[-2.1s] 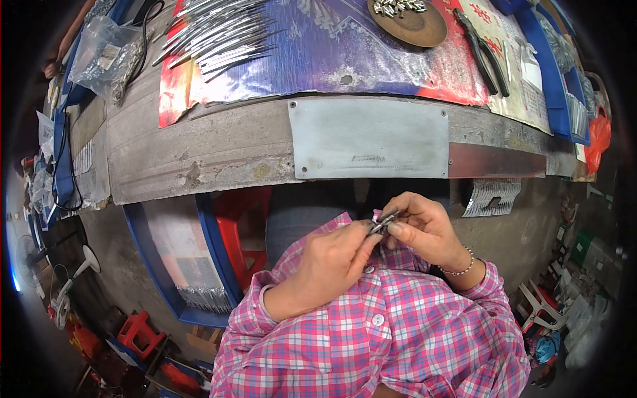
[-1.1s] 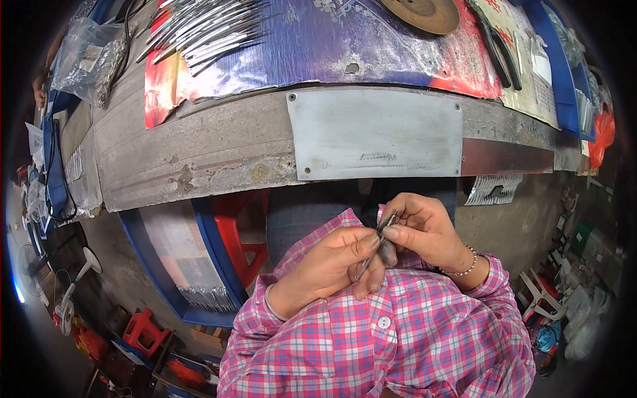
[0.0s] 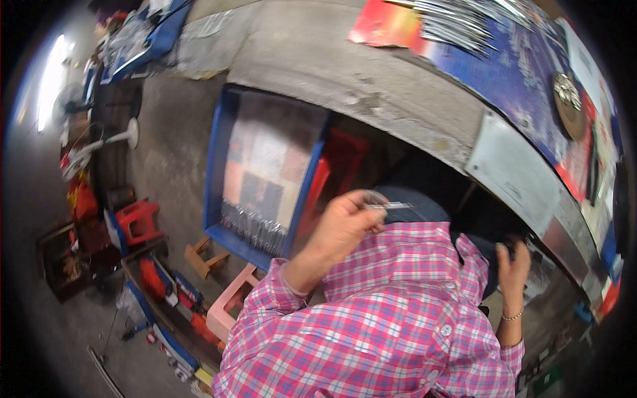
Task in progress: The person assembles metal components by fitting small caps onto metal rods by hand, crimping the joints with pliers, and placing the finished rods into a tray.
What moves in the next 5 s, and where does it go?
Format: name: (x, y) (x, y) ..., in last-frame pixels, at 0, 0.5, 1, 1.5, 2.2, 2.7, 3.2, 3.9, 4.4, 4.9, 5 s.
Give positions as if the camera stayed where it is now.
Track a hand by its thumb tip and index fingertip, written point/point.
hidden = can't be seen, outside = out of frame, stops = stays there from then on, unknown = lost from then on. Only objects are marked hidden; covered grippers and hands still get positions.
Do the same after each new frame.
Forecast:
slim metal rod with cap: (388, 206) (230, 213) hidden hidden hidden hidden hidden hidden hidden hidden hidden
slim pointed metal rod: hidden hidden hidden hidden hidden hidden hidden hidden (482, 244) (501, 248) (509, 248)
left hand: (380, 212)/(384, 204) (240, 210)/(234, 209) (232, 210)/(226, 208) (411, 143)/(426, 129) outside (514, 3)/(518, 2) unknown
right hand: (501, 247)/(509, 237) (528, 225)/(519, 217) (521, 230)/(512, 226) (521, 238)/(515, 229) (501, 249)/(499, 239) (498, 234)/(499, 226) (503, 221)/(510, 212) (543, 300)/(546, 290) (578, 96)/(583, 97) (596, 122)/(597, 120) (602, 178)/(601, 170)

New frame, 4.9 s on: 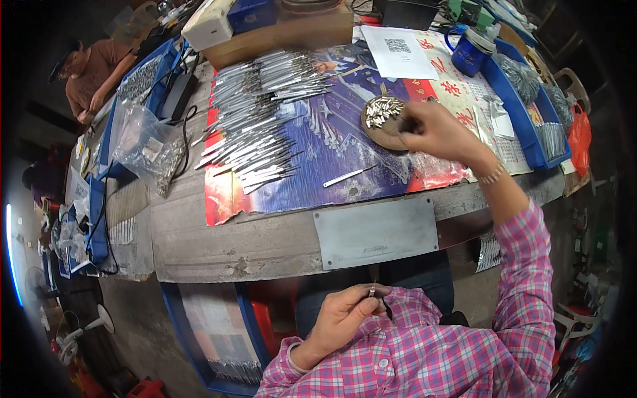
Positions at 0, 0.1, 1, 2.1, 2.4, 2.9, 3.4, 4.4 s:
slim pointed metal rod: (372, 291) (376, 287) (403, 285) (393, 290) (392, 289) (395, 288) (399, 287) (368, 291)
small metal cap: hidden hidden (410, 258) (397, 280) hidden hidden hidden hidden
left hand: (376, 300)/(384, 293) (380, 296)/(390, 291) (403, 293)/(415, 295) (401, 297)/(406, 298) (397, 296)/(403, 298) (389, 296)/(398, 292) (404, 292)/(407, 285) (381, 291)/(377, 285)
right hand: (406, 139)/(408, 134) (418, 186)/(418, 178) (418, 254)/(408, 238) (395, 286)/(386, 275) (400, 287)/(392, 280) (396, 287)/(397, 287) (386, 308)/(369, 292) (371, 307)/(372, 302)

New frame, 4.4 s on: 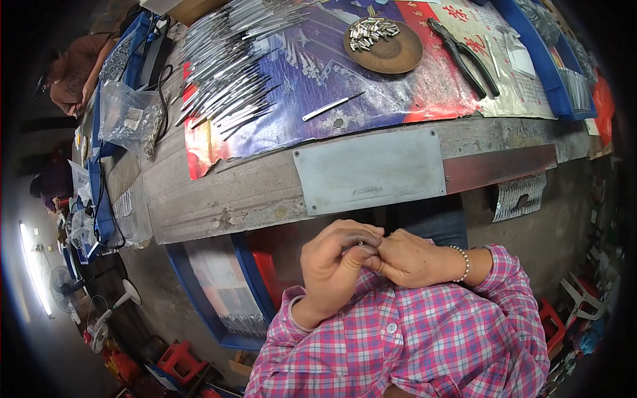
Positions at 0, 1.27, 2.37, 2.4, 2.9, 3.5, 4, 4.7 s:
slim pointed metal rod: (360, 244) (385, 262) (377, 260) stops
left hand: (372, 245)/(369, 238) (378, 250)/(396, 260) (375, 251)/(390, 269) (375, 252)/(390, 270) (377, 251)/(392, 270) (374, 248)/(391, 265) (376, 256)/(390, 274) (381, 256)/(391, 274)
right hand: (364, 262)/(368, 255) (391, 243)/(386, 235) (391, 225)/(386, 225) (391, 226)/(386, 225) (389, 226)/(386, 225) (387, 233)/(377, 227) (379, 247)/(386, 243) (382, 252)/(389, 245)

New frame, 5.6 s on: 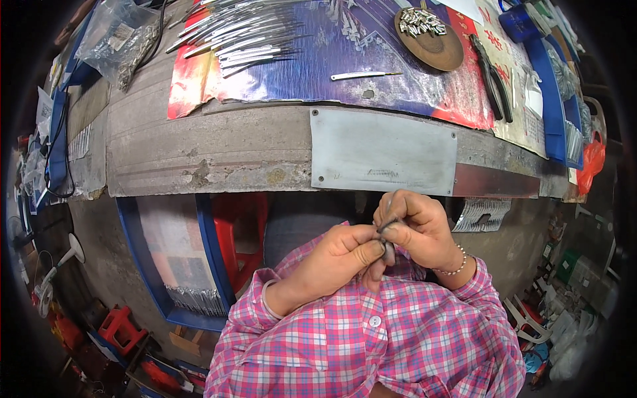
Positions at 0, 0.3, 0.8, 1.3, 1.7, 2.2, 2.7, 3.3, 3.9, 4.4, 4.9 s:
slim pointed metal rod: (379, 242) (373, 230) (376, 235) (379, 239) (382, 239) (384, 241) (364, 230) (369, 224) (384, 234) (391, 236) (382, 236)
small metal cap: (383, 229) (384, 229) (385, 229) (386, 229) (388, 229) (391, 230) (369, 217) (374, 210) (388, 222) (398, 224) (385, 223)
black-handled pliers: (491, 76) (491, 76) (491, 76) (491, 76) (491, 76) (491, 76) (489, 73) (496, 177) (416, 243) (419, 243) (412, 242)
left hand: (383, 243)/(388, 264) (378, 234)/(375, 237) (375, 227)/(374, 235) (380, 239)/(385, 258) (384, 242)/(387, 261) (385, 242)/(388, 265) (363, 232)/(377, 248) (370, 230)/(384, 232) (381, 242)/(394, 247) (388, 242)/(397, 250) (382, 242)/(383, 258)
right hand: (383, 232)/(392, 229) (379, 224)/(382, 224) (374, 217)/(380, 217) (401, 217)/(394, 212) (417, 198)/(410, 198) (417, 201)/(413, 201) (484, 84)/(506, 73) (493, 234)/(472, 229) (420, 286)/(408, 269) (417, 279)/(408, 264) (407, 270)/(407, 254)

